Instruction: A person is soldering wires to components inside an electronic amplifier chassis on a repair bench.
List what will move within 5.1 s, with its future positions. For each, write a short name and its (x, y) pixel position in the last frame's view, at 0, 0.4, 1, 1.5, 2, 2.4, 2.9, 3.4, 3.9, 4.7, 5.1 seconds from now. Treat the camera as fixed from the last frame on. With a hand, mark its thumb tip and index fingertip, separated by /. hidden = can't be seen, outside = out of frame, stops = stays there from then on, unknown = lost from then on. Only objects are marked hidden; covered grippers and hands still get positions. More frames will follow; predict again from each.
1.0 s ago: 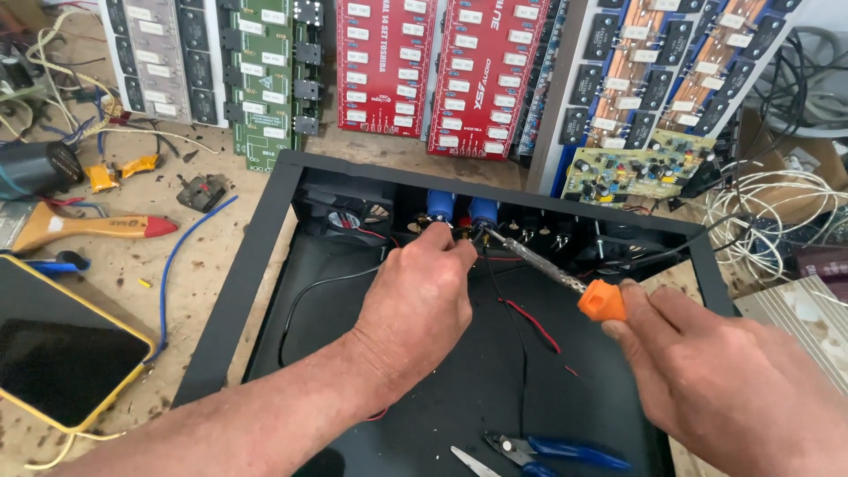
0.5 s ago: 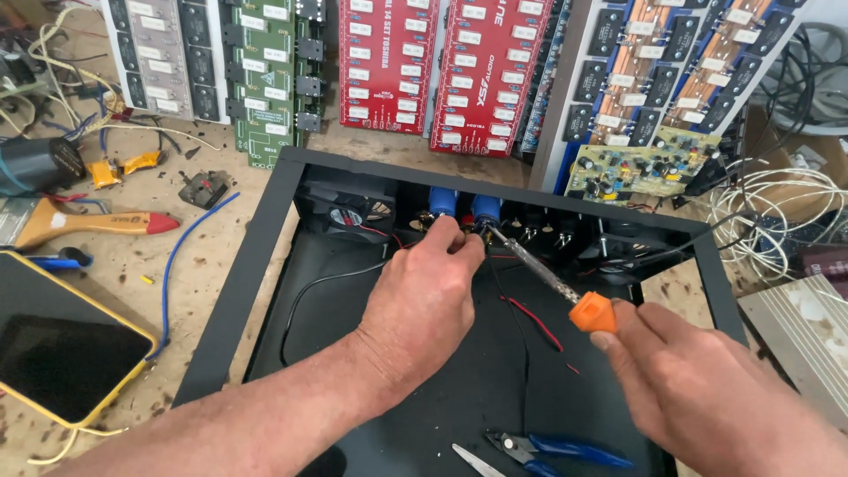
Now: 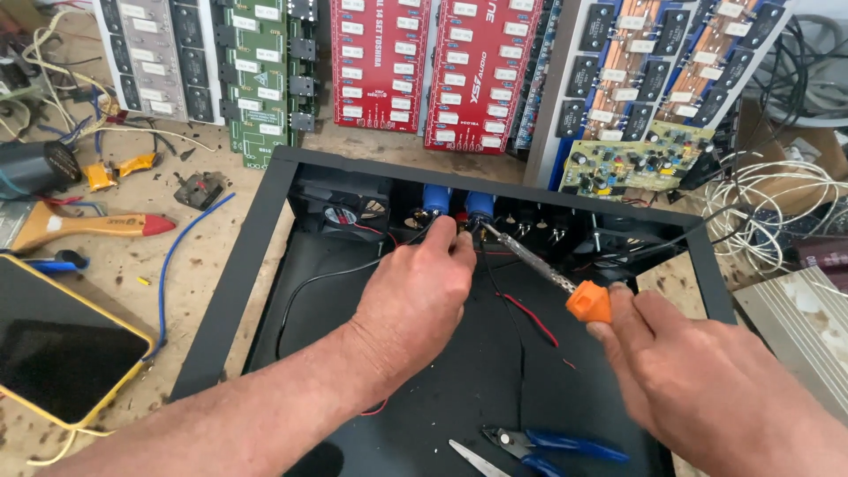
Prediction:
soldering iron with orange handle: (586, 299) (584, 301) (583, 303) (581, 302) (578, 305) (577, 306) (577, 308) (579, 309) (579, 311) (736, 317) (725, 318)
thin black wire: (323, 276) (321, 276) (321, 277) (322, 277) (323, 276) (322, 272) (336, 260) (340, 259) (340, 261) (345, 264) (347, 263)
left hand: (430, 287)/(454, 252) (419, 285)/(457, 248) (425, 281)/(454, 250) (424, 282)/(456, 249) (426, 279)/(461, 242) (438, 259)/(453, 254) (464, 238)/(440, 222) (468, 239)/(438, 222) (469, 240)/(438, 221) (472, 240)/(444, 227) (476, 243)/(451, 228)
right hand: (603, 346)/(615, 293) (600, 345)/(614, 288) (598, 349)/(611, 287) (606, 331)/(615, 282) (604, 327)/(607, 291) (595, 341)/(609, 290) (606, 348)/(605, 292) (598, 362)/(608, 292) (597, 364)/(608, 294) (729, 349)/(759, 338) (716, 350)/(751, 356)

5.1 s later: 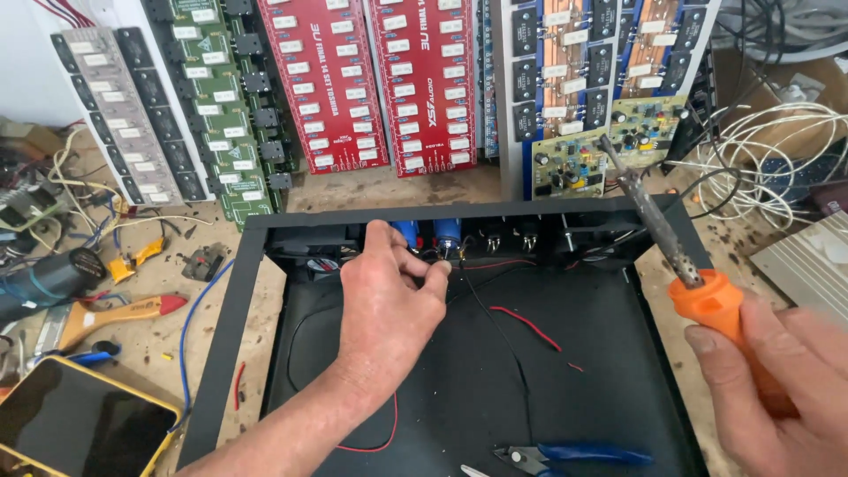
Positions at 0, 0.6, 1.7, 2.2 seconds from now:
soldering iron with orange handle: (706, 298) (696, 305) (682, 305) (692, 302)
left hand: (441, 266)/(413, 258) (441, 264)/(415, 257) (420, 302)/(406, 282) (406, 328)/(404, 310)
right hand: (701, 335)/(741, 334) (688, 345)/(730, 302) (688, 341)/(723, 309) (690, 330)/(691, 294)

